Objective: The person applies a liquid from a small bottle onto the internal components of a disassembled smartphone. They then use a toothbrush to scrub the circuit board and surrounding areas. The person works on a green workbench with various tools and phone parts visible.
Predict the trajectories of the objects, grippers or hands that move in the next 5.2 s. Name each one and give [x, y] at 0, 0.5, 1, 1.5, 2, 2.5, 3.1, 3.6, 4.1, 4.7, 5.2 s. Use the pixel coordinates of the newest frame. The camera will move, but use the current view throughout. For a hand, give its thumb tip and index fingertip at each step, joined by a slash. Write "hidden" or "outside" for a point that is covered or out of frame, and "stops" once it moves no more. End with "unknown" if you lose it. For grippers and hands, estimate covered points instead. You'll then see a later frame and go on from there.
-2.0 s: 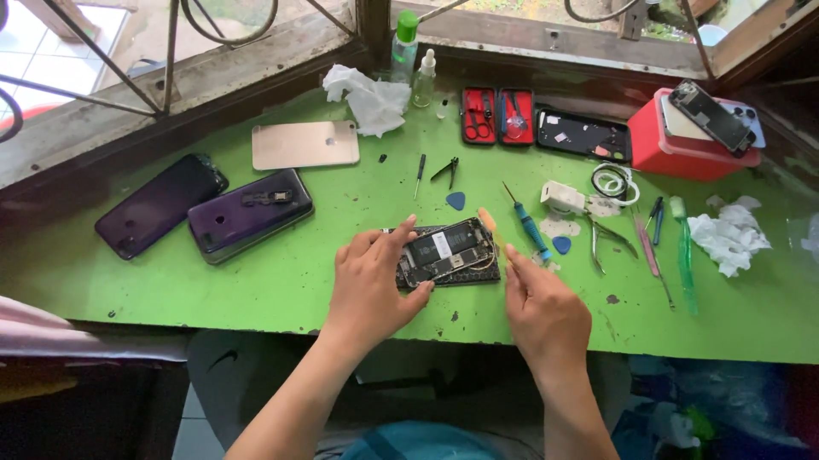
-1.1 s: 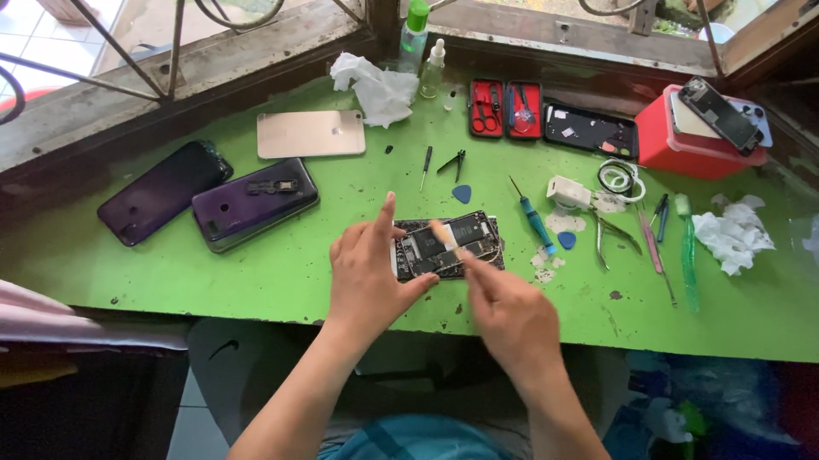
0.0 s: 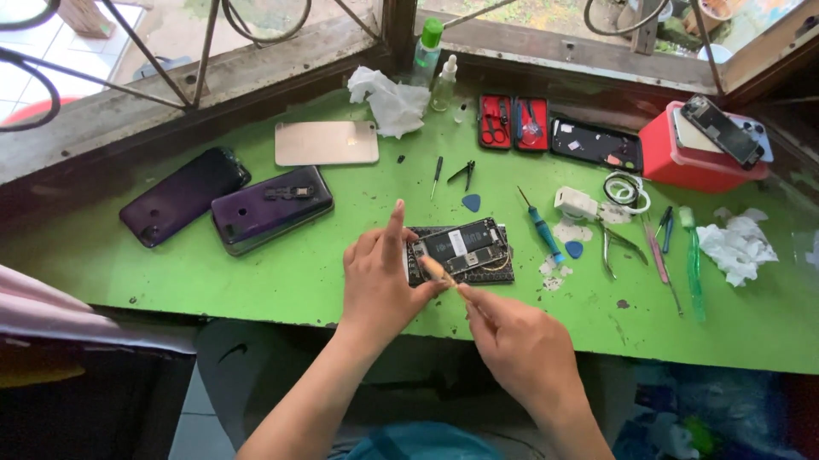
orange toothbrush: [461, 290] [460, 266] [510, 254] [514, 281] [505, 290] [502, 291] [495, 284] [494, 274] [520, 263] [512, 284] [492, 296]
left hand: [447, 286]/[399, 205] [444, 287]/[396, 204] [443, 288]/[400, 205] [445, 285]/[404, 204] [445, 284]/[410, 207] [446, 285]/[410, 210] stops
right hand: [470, 308]/[461, 289] [471, 281]/[462, 269] [519, 269]/[516, 258] [527, 308]/[525, 282] [521, 315]/[514, 291] [515, 324]/[509, 290] [509, 317]/[499, 286] [499, 305]/[490, 277] [531, 290]/[523, 263] [527, 317]/[523, 285] [510, 322]/[502, 292]

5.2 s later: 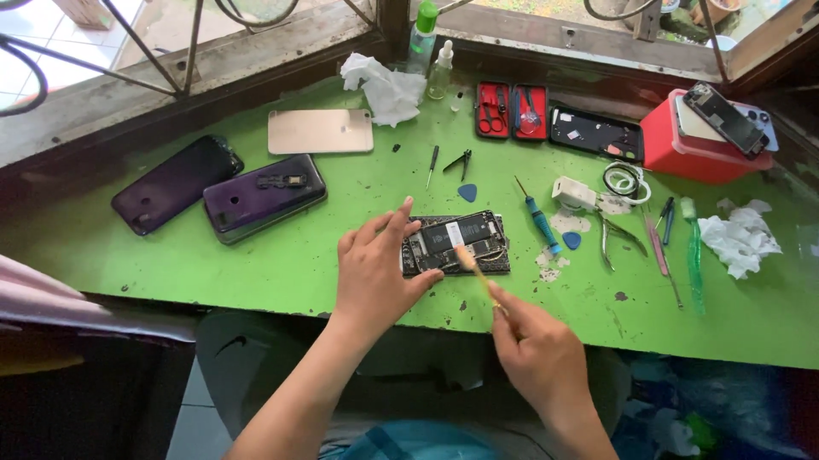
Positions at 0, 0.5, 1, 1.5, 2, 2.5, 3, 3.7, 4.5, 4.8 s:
orange toothbrush: [488, 286] [460, 295] [444, 264] [516, 246] [512, 276] [532, 229] [517, 213] stops
opened smartphone with exposed battery: [454, 240] [454, 243] [458, 242] [458, 242] [462, 245] [462, 244] [453, 250] [475, 268] [469, 261] [468, 255]
flat black phone body with white edge: [456, 249] [456, 249] [456, 249] [456, 249] [456, 249] [461, 251] [450, 264] [482, 277] [473, 254] [469, 253]
left hand: [443, 277]/[409, 202] [431, 271]/[391, 192] [439, 280]/[392, 191] [435, 283]/[394, 193] [435, 282]/[398, 195] [439, 277]/[424, 208] [461, 337]/[428, 283] [450, 290]/[480, 229] [434, 277]/[440, 227] [441, 283]/[428, 207]
right hand: [505, 312]/[497, 282] [472, 323]/[461, 296] [459, 290]/[448, 265] [526, 264]/[521, 250] [524, 305]/[522, 285] [552, 258]/[546, 241] [503, 269]/[501, 259] [559, 249]/[561, 237] [524, 264]/[521, 258] [526, 256]/[528, 252]

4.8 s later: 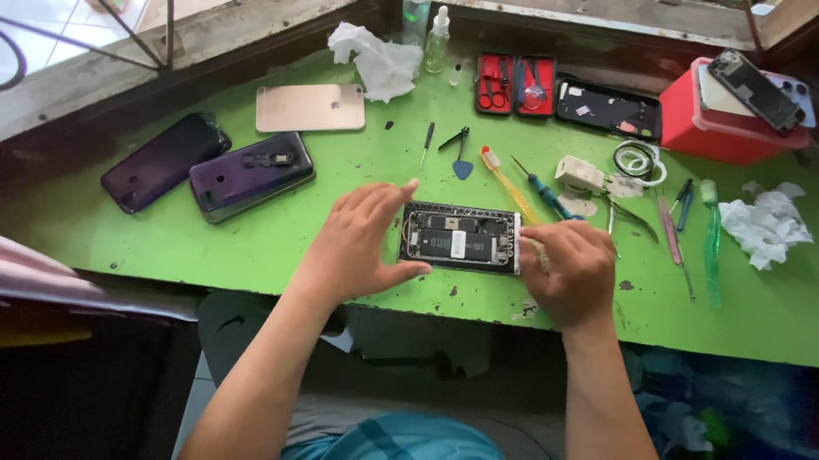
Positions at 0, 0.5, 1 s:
left hand: [427, 269]/[415, 188] [379, 207]/[394, 190] [411, 236]/[383, 233]
right hand: [522, 242]/[525, 238] [584, 223]/[574, 219] [583, 223]/[579, 226]

